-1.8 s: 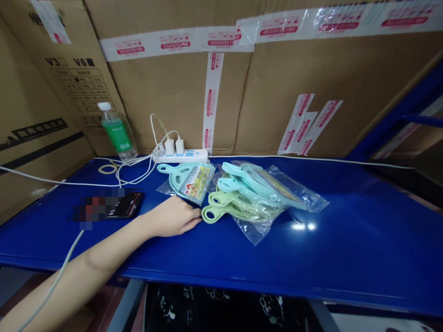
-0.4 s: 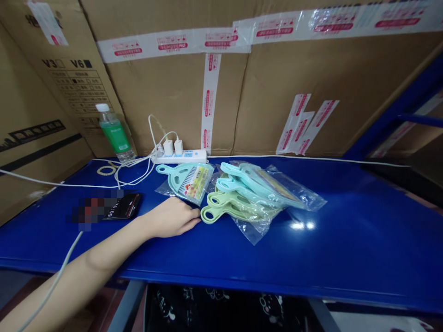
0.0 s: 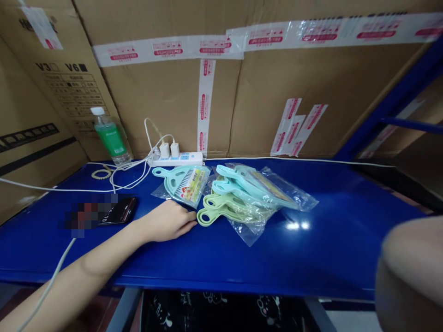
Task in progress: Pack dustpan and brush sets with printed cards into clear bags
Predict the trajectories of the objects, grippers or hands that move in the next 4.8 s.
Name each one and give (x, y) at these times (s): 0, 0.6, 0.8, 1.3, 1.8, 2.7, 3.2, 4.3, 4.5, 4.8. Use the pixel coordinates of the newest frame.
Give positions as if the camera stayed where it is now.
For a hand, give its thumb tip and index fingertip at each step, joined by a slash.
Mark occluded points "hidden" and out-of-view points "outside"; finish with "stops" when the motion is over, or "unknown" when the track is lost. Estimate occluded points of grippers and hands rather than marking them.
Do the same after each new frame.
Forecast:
light blue dustpan: (181, 182) (181, 182) (181, 182) (181, 182) (184, 182) (188, 194) (189, 195) (193, 201) stops
light blue hand brush: (181, 181) (181, 181) (181, 181) (181, 181) (184, 181) (188, 192) (189, 192) (191, 196) stops
yellow printed card: (194, 184) (194, 184) (194, 184) (194, 184) (197, 183) (204, 198) (204, 200) (206, 205) stops
clear plastic bag: (183, 186) (183, 186) (183, 186) (183, 186) (186, 185) (194, 198) (195, 200) (202, 206) stops
light blue dustpan: (258, 186) (258, 186) (258, 186) (264, 186) (273, 183) (301, 175) stops
light blue hand brush: (255, 182) (255, 182) (255, 182) (261, 182) (270, 178) (299, 171) stops
yellow printed card: (271, 185) (271, 185) (273, 186) (277, 187) (290, 183) (317, 177) hidden hidden hidden hidden
clear plastic bag: (277, 189) (277, 189) (277, 189) (285, 188) (296, 187) (322, 182) (318, 182) stops
pile of bagged green and blue dustpan sets: (245, 205) (245, 205) (245, 205) (247, 202) (258, 194) (286, 180) stops
left hand: (195, 222)/(189, 228) (196, 222)/(190, 228) (196, 221)/(188, 229) (204, 222)/(192, 223) (195, 207)/(194, 207) (202, 225)/(209, 223) (188, 217)/(202, 223) (190, 217)/(209, 223) (187, 220)/(212, 228) (185, 229)/(222, 236)

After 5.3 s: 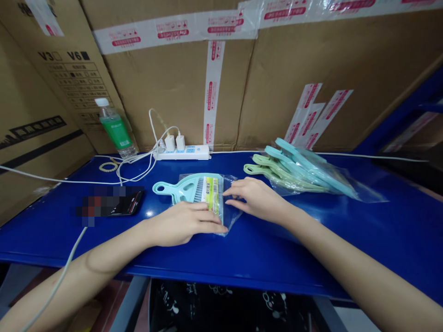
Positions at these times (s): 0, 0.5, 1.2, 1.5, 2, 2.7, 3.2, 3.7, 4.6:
light blue dustpan: (197, 195) (197, 194) (196, 194) (196, 195) (196, 195) (199, 202) (204, 213) (204, 214) (202, 195)
light blue hand brush: (195, 193) (195, 193) (194, 193) (194, 193) (195, 193) (197, 199) (200, 210) (201, 211) (197, 194)
yellow printed card: (213, 196) (208, 195) (208, 195) (213, 197) (216, 196) (225, 193) (205, 164) (192, 170) (183, 166)
clear plastic bag: (210, 201) (209, 201) (209, 201) (209, 202) (209, 202) (207, 206) (212, 218) (214, 220) (207, 199)
left hand: (194, 222)/(226, 231) (198, 223)/(222, 232) (201, 222)/(220, 232) (201, 222)/(220, 231) (204, 221)/(219, 229) (178, 187)/(184, 180) (182, 195)/(183, 193) (186, 193)/(181, 187) (177, 178)/(182, 171)
right hand: (227, 201)/(222, 200) (227, 199)/(220, 196) (223, 197)/(208, 191) (224, 198)/(212, 201) (222, 196)/(214, 195) (237, 177)/(224, 176) (217, 157)/(214, 160) (202, 172)/(196, 174) (227, 183)/(228, 184)

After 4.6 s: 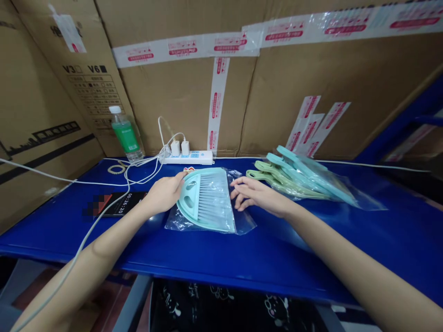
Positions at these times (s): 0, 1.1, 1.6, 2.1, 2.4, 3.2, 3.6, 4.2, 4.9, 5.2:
light blue dustpan: (206, 198) (222, 188) (228, 188) (225, 189) (224, 188) (223, 202) (228, 217) (228, 192) stops
light blue hand brush: (201, 196) (218, 186) (223, 186) (221, 187) (221, 186) (220, 201) (223, 217) (225, 191) (227, 187) (225, 191)
clear plastic bag: (211, 202) (229, 192) (227, 188) (224, 187) (224, 186) (222, 203) (222, 219) (201, 194) (127, 166) (106, 154)
left hand: (183, 181)/(187, 175) (202, 201)/(220, 200) (190, 195)/(216, 185) (179, 191)/(203, 176) (185, 188)/(201, 179) (199, 217)/(206, 188) (197, 187)/(204, 184) (211, 221)/(217, 198) (159, 170)/(174, 174) (133, 156)/(145, 158)
right hand: (230, 187)/(231, 189) (235, 184)/(229, 174) (239, 184)/(240, 180) (241, 186)/(239, 177) (241, 183)/(235, 171) (236, 196)/(225, 175) (242, 204)/(223, 184) (242, 187)/(234, 175) (244, 184)/(236, 172) (241, 186)/(236, 175)

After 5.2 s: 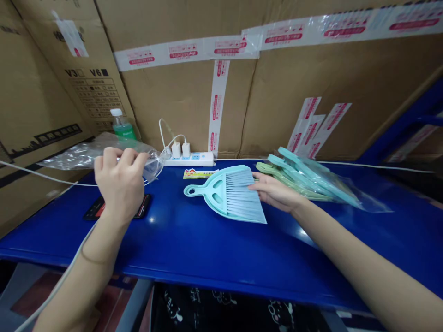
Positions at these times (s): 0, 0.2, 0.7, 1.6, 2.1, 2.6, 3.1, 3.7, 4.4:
light blue dustpan: (230, 194) (224, 198) (224, 197) (220, 202) (226, 209) (227, 198) (231, 206) (235, 206) (233, 168)
light blue hand brush: (227, 193) (221, 197) (222, 197) (222, 200) (228, 206) (229, 208) (246, 191) (250, 201) (258, 200)
clear plastic bag: (107, 157) (127, 173) (136, 181) stops
left hand: (134, 158)/(147, 160) (141, 174)/(149, 180) (153, 181)/(158, 188) (199, 209)/(199, 198) (202, 213)/(203, 200) (200, 198)/(201, 187) (188, 189)/(190, 180) (206, 211)/(214, 201) (210, 160)/(219, 155)
right hand: (242, 188)/(238, 177) (238, 193)/(231, 180) (240, 192)/(231, 179) (217, 219)/(219, 219) (216, 228)/(231, 223) (222, 220)/(237, 218) (239, 192)/(246, 196) (241, 203)/(248, 205) (237, 212)/(243, 212)

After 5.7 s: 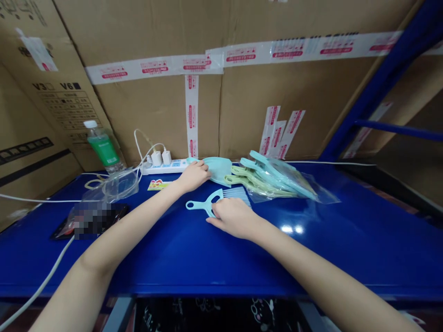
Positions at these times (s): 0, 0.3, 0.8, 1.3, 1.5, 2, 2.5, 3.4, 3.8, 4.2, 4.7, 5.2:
light blue hand brush: (222, 203) (229, 203) (231, 218) stops
light blue dustpan: (284, 175) (284, 175) (284, 175) (285, 175) (284, 175) (256, 173) (214, 202) (207, 208) (205, 211) (194, 229) stops
light blue hand brush: (282, 171) (282, 171) (282, 171) (281, 170) (280, 170) (253, 168) (210, 198) (203, 207) (201, 211) (190, 228) stops
yellow printed card: (295, 174) (295, 174) (295, 174) hidden hidden hidden (226, 197) (218, 207) (225, 207) (227, 193) (172, 180) (174, 185)
clear plastic bag: (300, 181) (300, 181) (300, 181) (303, 182) (301, 182) (273, 184) (226, 209) (218, 215) (213, 219) (201, 236) stops
left hand: (210, 176)/(207, 179) (211, 179)/(207, 181) (214, 178)/(212, 179) (195, 201)/(199, 198) (189, 210)/(193, 208) (188, 208)/(193, 195) (189, 200)/(191, 196) (176, 199)/(183, 197) (173, 206)/(179, 206) (163, 213)/(168, 215) (162, 213)/(166, 217) (165, 212)/(168, 213)
right hand: (209, 219)/(218, 218) (213, 217)/(223, 218) (245, 170)/(246, 173) (275, 170)/(275, 170) (281, 176)/(276, 174) (253, 179)/(248, 177) (195, 226)/(197, 225) (220, 202)/(215, 187) (223, 207)/(217, 188) (219, 179)/(209, 179) (174, 177)/(165, 176) (188, 181)/(183, 183)

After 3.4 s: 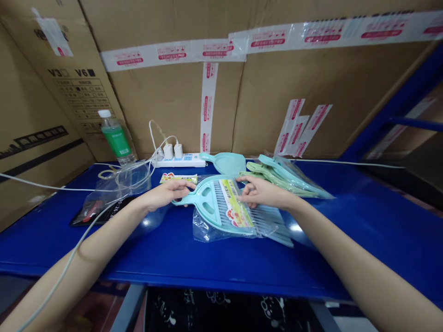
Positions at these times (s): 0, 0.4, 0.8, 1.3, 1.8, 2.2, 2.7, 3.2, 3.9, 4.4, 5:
light blue dustpan: (221, 204) (220, 207) (206, 224) (205, 225) (205, 226) (210, 228) (212, 208) (221, 195) (227, 190) (225, 202) (230, 200)
light blue hand brush: (217, 202) (216, 206) (201, 222) (200, 222) (201, 222) (206, 224) (206, 207) (215, 192) (222, 188) (219, 202) (223, 200)
yellow printed card: (235, 203) (240, 203) (244, 189) (184, 173) (186, 179) stops
clear plastic bag: (235, 211) (233, 215) (218, 232) (216, 232) (216, 232) (219, 236) (214, 217) (218, 197) (143, 158) (123, 178) (111, 191)
left hand: (191, 193)/(197, 191) (189, 199)/(195, 199) (178, 206)/(182, 208) (176, 206)/(180, 210) (180, 205)/(182, 207) (192, 196)/(193, 192) (181, 182)/(184, 172) (205, 210)/(208, 213) (130, 189)/(138, 202) (115, 191)/(124, 186) (197, 205)/(203, 193)
right hand: (236, 198)/(230, 182) (239, 203)/(231, 184) (236, 174)/(224, 174) (187, 170)/(178, 169) (202, 175)/(197, 176) (231, 201)/(237, 198) (225, 197)/(226, 184) (233, 190)/(226, 174) (239, 184)/(232, 168) (234, 195)/(229, 172) (237, 189)/(232, 172)

